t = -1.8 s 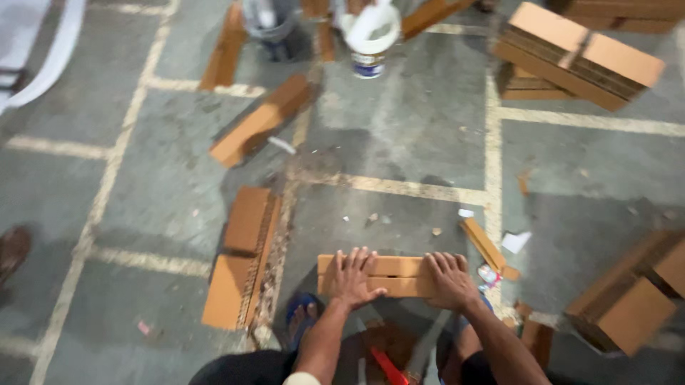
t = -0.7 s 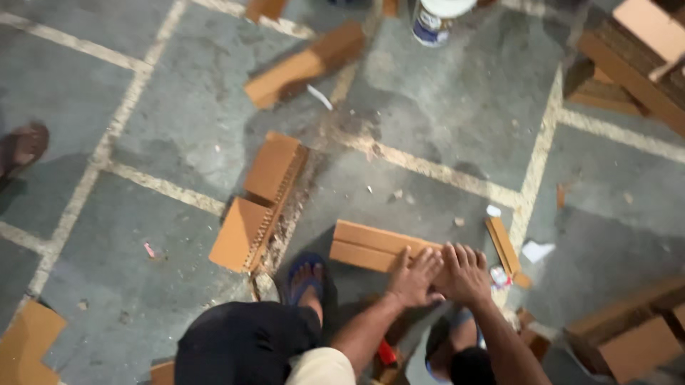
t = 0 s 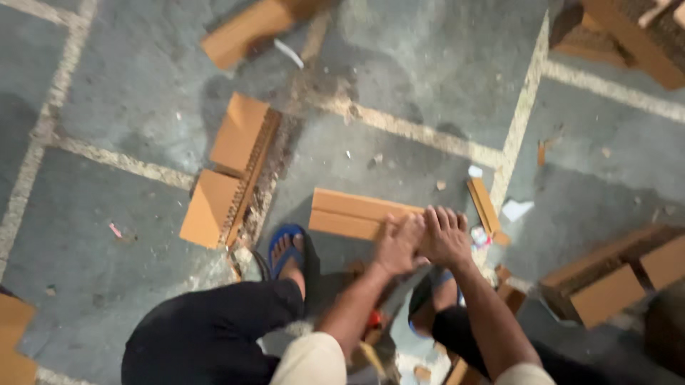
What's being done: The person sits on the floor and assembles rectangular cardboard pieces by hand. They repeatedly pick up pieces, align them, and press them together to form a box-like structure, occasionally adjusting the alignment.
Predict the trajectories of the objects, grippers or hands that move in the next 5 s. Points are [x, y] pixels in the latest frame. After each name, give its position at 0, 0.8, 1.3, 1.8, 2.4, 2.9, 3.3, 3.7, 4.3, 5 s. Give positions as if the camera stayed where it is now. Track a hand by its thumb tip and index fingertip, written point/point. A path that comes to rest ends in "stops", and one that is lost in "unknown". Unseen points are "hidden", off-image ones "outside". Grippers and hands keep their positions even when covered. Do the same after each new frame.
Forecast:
left hand: [428, 262]/[422, 220] [393, 226]/[379, 192] [394, 215]/[382, 182] [361, 201]/[344, 176] [426, 233]/[421, 199] [341, 199]/[327, 174] [426, 233]/[420, 200] [332, 204]/[315, 178] [393, 247]/[391, 201] [351, 243]/[353, 193]

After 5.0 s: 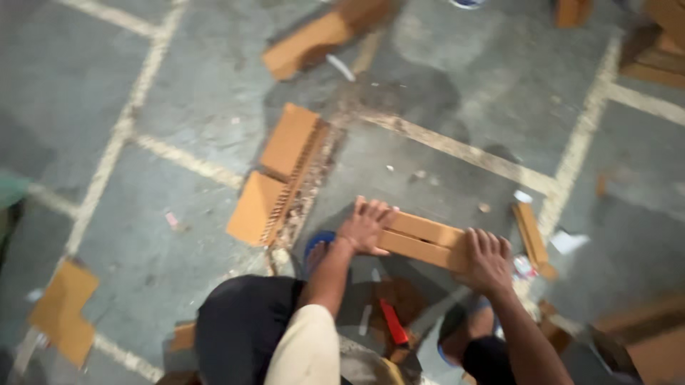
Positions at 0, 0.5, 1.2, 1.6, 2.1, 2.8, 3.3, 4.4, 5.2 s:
cardboard block with edge strips on both sides: [424, 240] [423, 240] [425, 240] [425, 240] [425, 240] [427, 242] [423, 240] [444, 247] [433, 244]
left hand: [386, 256]/[393, 207] [387, 255]/[393, 207] [389, 256]/[394, 208] [389, 254]/[395, 207] [390, 253]/[396, 206] [396, 261]/[403, 210] [425, 268]/[439, 221] [406, 227]/[394, 201] [451, 247]/[439, 211]

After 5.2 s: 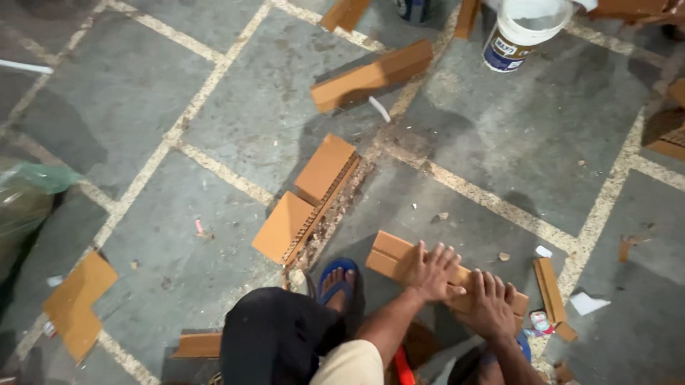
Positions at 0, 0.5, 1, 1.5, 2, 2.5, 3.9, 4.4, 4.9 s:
left hand: [464, 287]/[456, 250] [421, 250]/[409, 224] [426, 286]/[429, 245] [423, 299]/[434, 250] [419, 298]/[430, 250] [425, 295]/[436, 248] [404, 291]/[431, 249] [428, 277]/[426, 237] [381, 243]/[382, 242]
right hand: [454, 307]/[477, 266] [455, 312]/[479, 269] [459, 311]/[483, 272] [460, 317]/[480, 272] [478, 322]/[501, 281] [453, 308]/[476, 264] [458, 311]/[481, 268] [472, 293]/[493, 269] [543, 313]/[538, 307]

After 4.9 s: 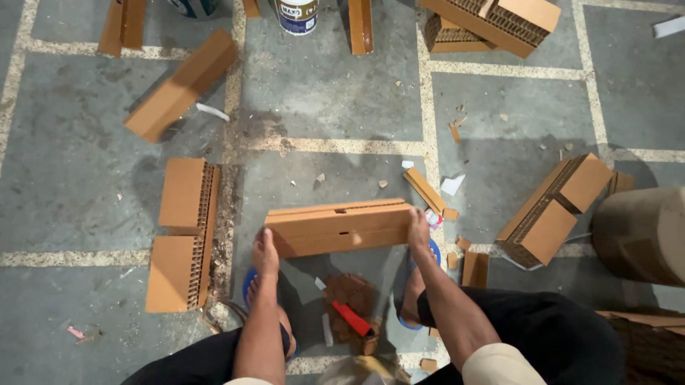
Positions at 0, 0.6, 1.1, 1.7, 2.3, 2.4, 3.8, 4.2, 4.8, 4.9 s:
left hand: [264, 224]/[268, 223] [296, 214]/[280, 204] [335, 217]/[325, 209] [286, 216]/[273, 211] [333, 207]/[325, 203] [335, 208]/[329, 207] [256, 215]/[263, 220] [270, 224]/[255, 220] [339, 249]/[333, 203] [337, 247]/[334, 203]
right hand: [412, 202]/[410, 200] [387, 208]/[396, 196] [347, 219]/[354, 202] [384, 214]/[392, 201] [343, 212]/[352, 198] [339, 212]/[346, 200] [414, 197]/[401, 205] [398, 215]/[413, 206] [359, 243]/[357, 200] [360, 242]/[358, 199]

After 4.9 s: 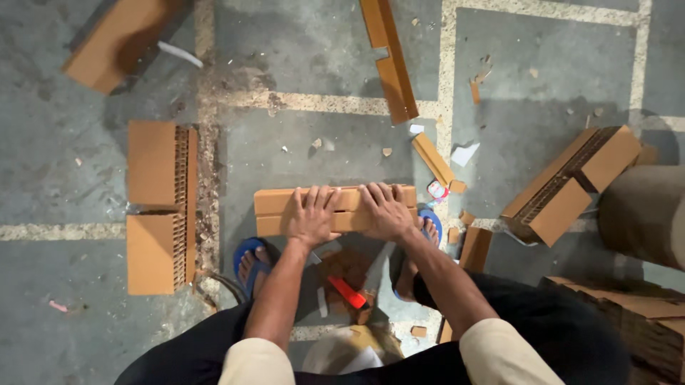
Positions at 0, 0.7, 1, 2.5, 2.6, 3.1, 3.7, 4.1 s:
cardboard block with edge strips on both sides: [336, 211] [343, 219] [341, 219] [396, 190] [449, 190] outside outside outside
left hand: [339, 236]/[336, 190] [310, 225]/[291, 195] [309, 220]/[288, 197] [353, 225]/[364, 175] [368, 237]/[387, 173] [452, 245]/[418, 162] [427, 234]/[408, 165] [390, 228]/[378, 165]
right hand: [364, 233]/[363, 188] [383, 240]/[386, 194] [374, 245]/[377, 195] [422, 251]/[441, 177] [485, 262]/[530, 168] outside outside outside

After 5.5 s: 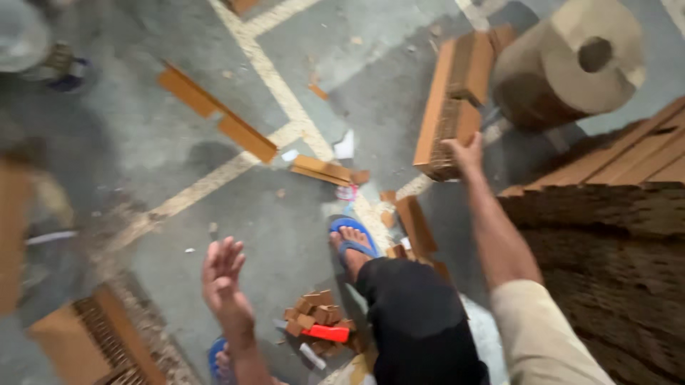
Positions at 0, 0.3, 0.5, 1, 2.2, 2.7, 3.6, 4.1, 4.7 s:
notched honeycomb cardboard block: [455, 103] [380, 117] [264, 189] [214, 302] [208, 278] stops
notched L-shaped cardboard edge strip: [217, 112] [217, 112] [217, 112] [217, 112] [207, 95] [33, 203] [52, 262] [132, 248] [163, 312]
left hand: [219, 278]/[214, 241] [153, 322]/[130, 257] outside/[124, 355] outside [236, 353]/[218, 333] outside/[26, 362] [137, 337]/[134, 325] [201, 315]/[185, 295] [158, 351]/[111, 300]
right hand: [444, 138]/[468, 125] [410, 162]/[420, 117] [335, 207]/[310, 156] [266, 289]/[229, 254] [248, 148]/[261, 132] [147, 276]/[134, 259] [205, 316]/[203, 311] [157, 338]/[141, 262] [168, 362]/[146, 313]

